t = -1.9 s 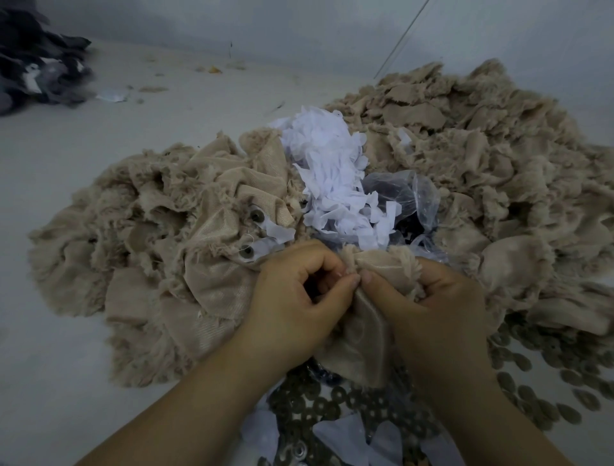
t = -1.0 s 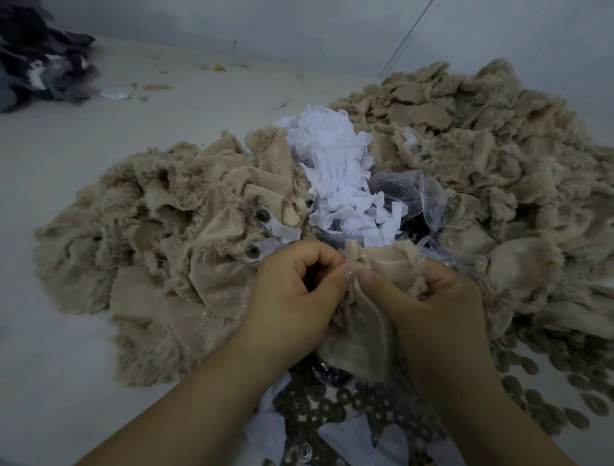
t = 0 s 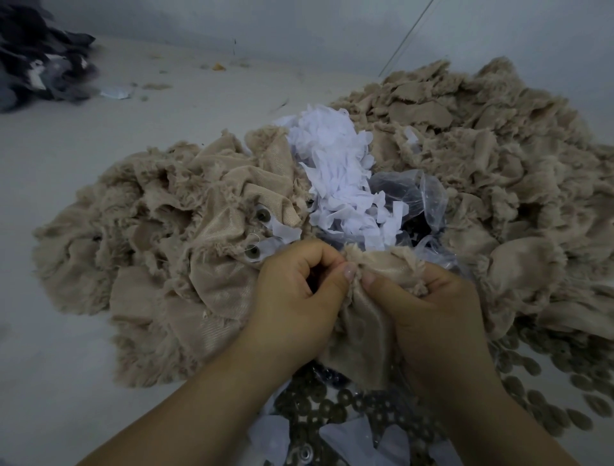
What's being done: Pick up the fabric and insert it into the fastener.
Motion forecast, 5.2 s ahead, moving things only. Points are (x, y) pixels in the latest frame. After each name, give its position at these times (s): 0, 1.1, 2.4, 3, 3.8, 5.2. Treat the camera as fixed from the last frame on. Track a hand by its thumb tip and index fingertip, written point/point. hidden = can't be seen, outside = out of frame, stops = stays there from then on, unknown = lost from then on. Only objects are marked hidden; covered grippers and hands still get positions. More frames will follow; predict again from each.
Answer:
tan plush fabric piece: (367, 313) (359, 311) (359, 310) (347, 298) (336, 291) (343, 290)
left hand: (350, 263)/(351, 280) (353, 267)/(345, 275) (343, 264)/(349, 270) (339, 244)/(333, 262) (323, 243)/(316, 257) (331, 246)/(334, 253)
right hand: (362, 276)/(362, 267) (360, 272)/(367, 296) (362, 258)/(330, 260) (337, 247)/(309, 255) (336, 255)/(309, 252) (342, 256)/(342, 275)

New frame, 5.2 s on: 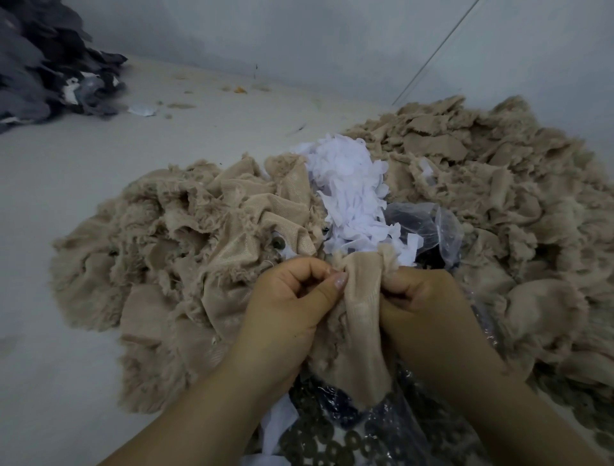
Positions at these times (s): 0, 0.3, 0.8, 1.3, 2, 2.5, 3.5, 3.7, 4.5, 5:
tan plush fabric piece: (357, 325) (361, 329) (361, 330) (369, 331) (369, 333) (364, 338) (362, 348) (377, 347) (362, 344) (363, 346)
left hand: (348, 280)/(350, 287) (355, 284)/(357, 292) (351, 285)/(348, 298) (360, 286)/(357, 298) (336, 285)/(351, 282) (353, 242)/(347, 249) (319, 245)/(312, 263) (324, 313)/(324, 338) (355, 233)/(359, 237) (352, 252)/(351, 250)
right hand: (356, 288)/(356, 308) (355, 293)/(359, 290) (364, 284)/(363, 301) (359, 287)/(358, 285) (355, 286)/(374, 228) (368, 281)/(365, 264) (360, 295)/(359, 251) (366, 290)/(364, 248) (362, 287)/(374, 226) (360, 290)/(375, 226)

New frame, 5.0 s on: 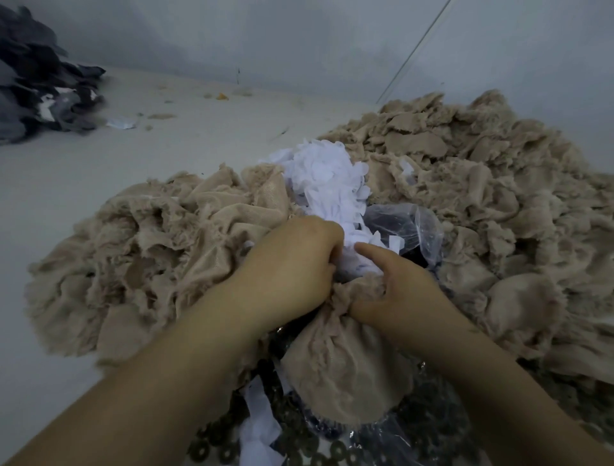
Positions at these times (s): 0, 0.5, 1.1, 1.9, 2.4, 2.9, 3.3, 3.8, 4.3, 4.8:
tan plush fabric piece: (346, 353) (347, 354) (344, 356) (341, 357) (339, 338) (341, 336) (347, 337) (349, 341) stops
white fabric strip: hidden (341, 251) (340, 249) (352, 251) (341, 257) (342, 258) (363, 259) (350, 269) (348, 270) (343, 265)
left hand: (331, 259)/(330, 257) (321, 245)/(317, 253) (326, 222)/(332, 233) (339, 236)/(339, 251) (320, 236)/(316, 255) (322, 251)/(326, 240) (341, 271)/(353, 269) (342, 284)/(346, 282) (329, 290)/(340, 286) (331, 290)/(336, 281)
right hand: (341, 296)/(354, 231) (345, 301)/(350, 246) (341, 304)/(336, 256) (339, 304)/(329, 268) (344, 282)/(350, 243) (350, 285)/(353, 245) (342, 280)/(349, 251) (330, 286)/(343, 252) (335, 288)/(341, 258) (341, 284)/(341, 254)

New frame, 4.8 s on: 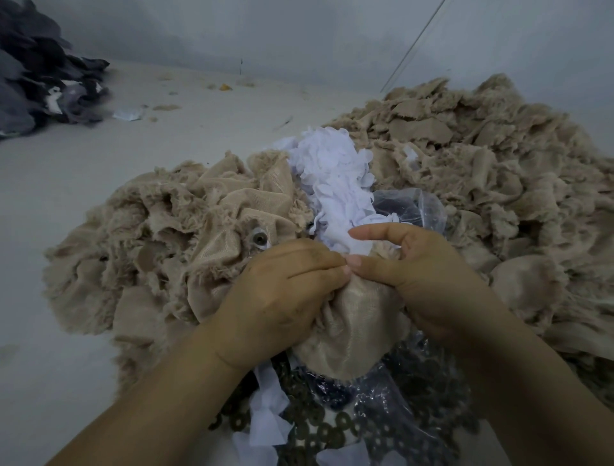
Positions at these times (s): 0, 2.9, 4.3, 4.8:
tan plush fabric piece: (357, 317) (341, 283) (344, 325) (347, 315)
white fabric strip: (347, 245) (327, 247) (322, 271) (337, 265)
left hand: (336, 269)/(341, 261) (304, 256)/(312, 247) (316, 270)/(316, 258) (308, 269)/(301, 249)
right hand: (345, 263)/(345, 236) (306, 372)/(306, 383) (325, 277)/(324, 257) (376, 223)/(389, 280)

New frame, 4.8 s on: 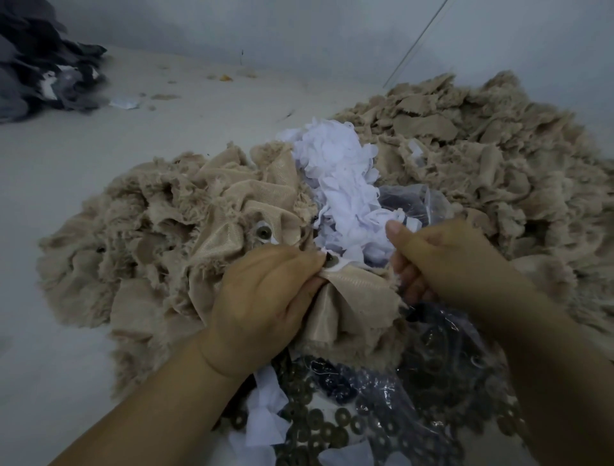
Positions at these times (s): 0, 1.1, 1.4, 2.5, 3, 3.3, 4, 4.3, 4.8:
tan plush fabric piece: (353, 312) (347, 303) (347, 312) (339, 314) (342, 312) (337, 318) (332, 326) (370, 294) (367, 292)
white fabric strip: (343, 260) (394, 294) (393, 308) (378, 294) (382, 290) (384, 293) (386, 301) (385, 280) (392, 300)
dark round washer: (331, 259) (370, 349) (369, 357) (364, 348) (368, 346) (374, 348) (368, 360) (354, 314) (356, 321)
left hand: (314, 264)/(306, 244) (347, 260)/(356, 240) (343, 263)/(368, 245) (342, 258)/(336, 255) (315, 255)/(319, 260) (347, 246)/(347, 245) (332, 242)/(326, 249) (366, 277)/(345, 285) (346, 245)/(330, 290)
right hand: (384, 218)/(397, 277) (375, 237)/(377, 270) (352, 271)/(336, 267) (363, 267)/(363, 272) (364, 257)/(360, 268) (360, 261)/(360, 269) (346, 289)/(334, 295) (361, 250)/(336, 263) (371, 280)/(349, 279)

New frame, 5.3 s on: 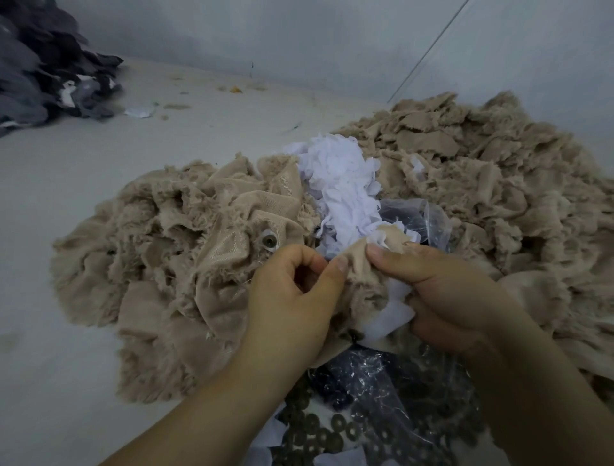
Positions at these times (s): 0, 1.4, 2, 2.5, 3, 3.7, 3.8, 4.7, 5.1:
tan plush fabric piece: (365, 293) (351, 304) (348, 309) (345, 313) (339, 325) (329, 321) (329, 321) (334, 317) (331, 314)
white fabric strip: (393, 303) (368, 283) (367, 294) (365, 294) (359, 293) (352, 282) (352, 282) (348, 285) (342, 285)
left hand: (346, 259)/(336, 278) (340, 245)/(340, 254) (339, 250)/(345, 271) (335, 245)/(343, 229) (363, 234)/(361, 240) (330, 241)/(330, 242) (330, 244)/(326, 248) (331, 256)/(325, 266) (330, 253)/(322, 262)
right hand: (361, 255)/(336, 263) (370, 235)/(340, 239) (362, 242)/(331, 244) (360, 246)/(335, 251) (349, 256)/(323, 247) (368, 244)/(330, 248) (367, 243)/(331, 247) (375, 231)/(345, 246) (419, 323)/(419, 335)

